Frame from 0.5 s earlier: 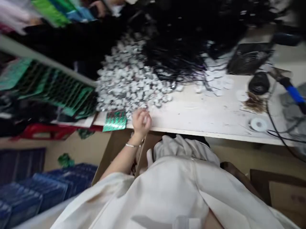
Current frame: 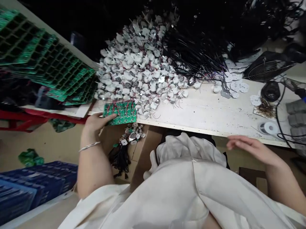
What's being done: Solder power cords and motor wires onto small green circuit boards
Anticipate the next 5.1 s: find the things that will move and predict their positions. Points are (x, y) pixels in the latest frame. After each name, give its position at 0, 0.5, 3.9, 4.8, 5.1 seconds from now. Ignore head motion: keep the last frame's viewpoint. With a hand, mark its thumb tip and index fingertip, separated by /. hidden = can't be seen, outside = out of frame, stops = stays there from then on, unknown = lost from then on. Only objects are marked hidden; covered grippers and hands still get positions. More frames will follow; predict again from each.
green circuit board panel with red wires: (120, 113) (146, 101) (204, 112) stops
blue-handled soldering iron: (299, 91) (299, 91) (296, 126) (211, 119) (208, 122)
left hand: (119, 114)/(108, 116) (153, 106)/(150, 107) unknown
right hand: (233, 143)/(226, 140) (281, 107)/(288, 107) (302, 117)/(300, 117) (201, 119)/(201, 115) (199, 123)/(198, 122)

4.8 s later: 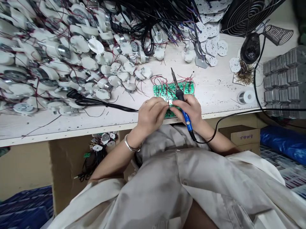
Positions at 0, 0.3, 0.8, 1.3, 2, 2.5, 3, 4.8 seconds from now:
blue-handled soldering iron: (183, 107) (180, 112) (186, 108) (245, 107) (244, 104) (245, 103) (204, 115) (183, 118)
bundled black power cord: (97, 102) (95, 103) (92, 105) (93, 106) (90, 104) (90, 106) (87, 110) (88, 108)
left hand: (166, 107)/(169, 106) (166, 114)/(168, 113) (153, 105)/(154, 106) (148, 97)/(150, 97) (151, 94)/(149, 96) (148, 97)/(148, 100) stops
right hand: (172, 109)/(171, 104) (170, 114)/(170, 112) (176, 110)/(176, 108) (246, 96)/(244, 96) (244, 90)/(242, 90) (244, 89)/(241, 89) (199, 107)/(194, 103) (171, 109)/(170, 108)

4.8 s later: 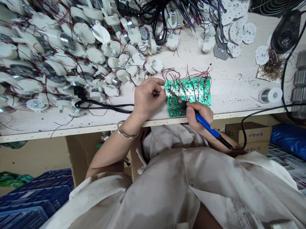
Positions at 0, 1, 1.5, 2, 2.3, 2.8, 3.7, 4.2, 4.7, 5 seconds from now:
blue-handled soldering iron: (198, 118) (202, 115) (202, 116) (199, 115) (201, 113) (213, 117) (203, 101) (213, 103) (220, 97) (218, 102)
bundled black power cord: (97, 104) (96, 105) (91, 107) (90, 106) (90, 106) (91, 107) (117, 108) stops
bundled black power cord: hidden hidden hidden hidden hidden hidden hidden hidden (94, 50) (109, 75)
left hand: (160, 91)/(160, 94) (162, 91)/(163, 92) (162, 94)/(162, 97) (162, 93)/(164, 95) (161, 94)/(163, 96) (162, 93)/(164, 95) (145, 50)/(146, 46) (187, 13)/(183, 7) (154, 103)/(160, 99) (173, 108)/(175, 105)
right hand: (185, 108)/(183, 106) (192, 107)/(190, 104) (191, 106)/(188, 105) (189, 106)/(186, 104) (191, 106)/(189, 101) (199, 115)/(200, 107) (192, 103)/(195, 93) (201, 103)/(209, 92) (208, 97)/(212, 84) (210, 101)/(210, 89)

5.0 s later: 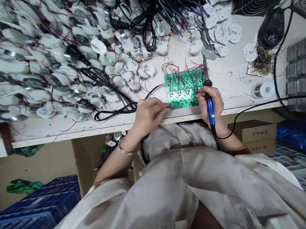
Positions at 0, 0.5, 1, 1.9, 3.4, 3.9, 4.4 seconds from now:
blue-handled soldering iron: (209, 100) (203, 115) (198, 120) (196, 123) (198, 116) stops
left hand: (167, 108)/(169, 106) (162, 98)/(165, 100) (161, 98)/(162, 102) (164, 100)/(163, 104) (162, 98)/(163, 102) (163, 96)/(162, 100) (164, 97)/(163, 101)
right hand: (201, 99)/(200, 88) (194, 112)/(190, 107) (190, 115)/(186, 114) (183, 117)/(180, 114) (188, 111)/(182, 109) (186, 113)/(181, 111) unknown

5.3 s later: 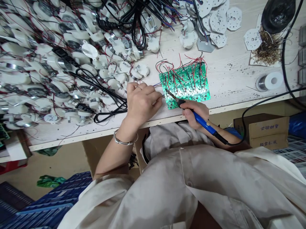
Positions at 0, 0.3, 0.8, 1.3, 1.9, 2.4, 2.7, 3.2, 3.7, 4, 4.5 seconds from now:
blue-handled soldering iron: (195, 115) (192, 111) (210, 103) (208, 106) (217, 98) (206, 91) (210, 91) (218, 95) (197, 106) (195, 111) (193, 113)
bundled black power cord: (96, 82) (95, 83) (92, 85) (88, 80) stops
bundled black power cord: hidden hidden hidden hidden outside (105, 74) (106, 113) (110, 113) (108, 114) (108, 114) (104, 117)
left hand: (160, 94)/(158, 98) (160, 95)/(159, 98) (163, 97)/(163, 93) (161, 15)/(158, 5) outside (127, 91)/(114, 91) (152, 111)/(152, 108) (175, 111)/(173, 114) (178, 111)/(180, 106) (178, 112)/(182, 107) (174, 116)/(177, 115)
right hand: (183, 110)/(179, 107) (184, 110)/(180, 103) (200, 101)/(202, 90) (200, 101)/(201, 92) (201, 102)/(210, 89) (191, 98)/(199, 80) (195, 98)/(204, 80) (208, 99)/(210, 86) (189, 109)/(184, 102) (185, 110)/(181, 106) (182, 116)/(178, 111)

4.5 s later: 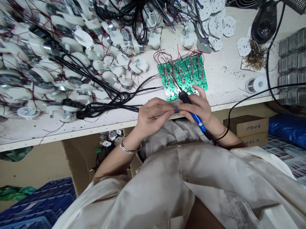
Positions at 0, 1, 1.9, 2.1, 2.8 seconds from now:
blue-handled soldering iron: (191, 110) (195, 110) (199, 122) stops
bundled black power cord: (101, 109) (96, 109) stops
left hand: (173, 113)/(177, 111) (167, 104)/(167, 105) (164, 104)/(162, 106) stops
right hand: (180, 113)/(176, 108) (185, 113)/(182, 105) (189, 118)/(186, 115) (188, 119)/(184, 118) (191, 118)/(187, 115)

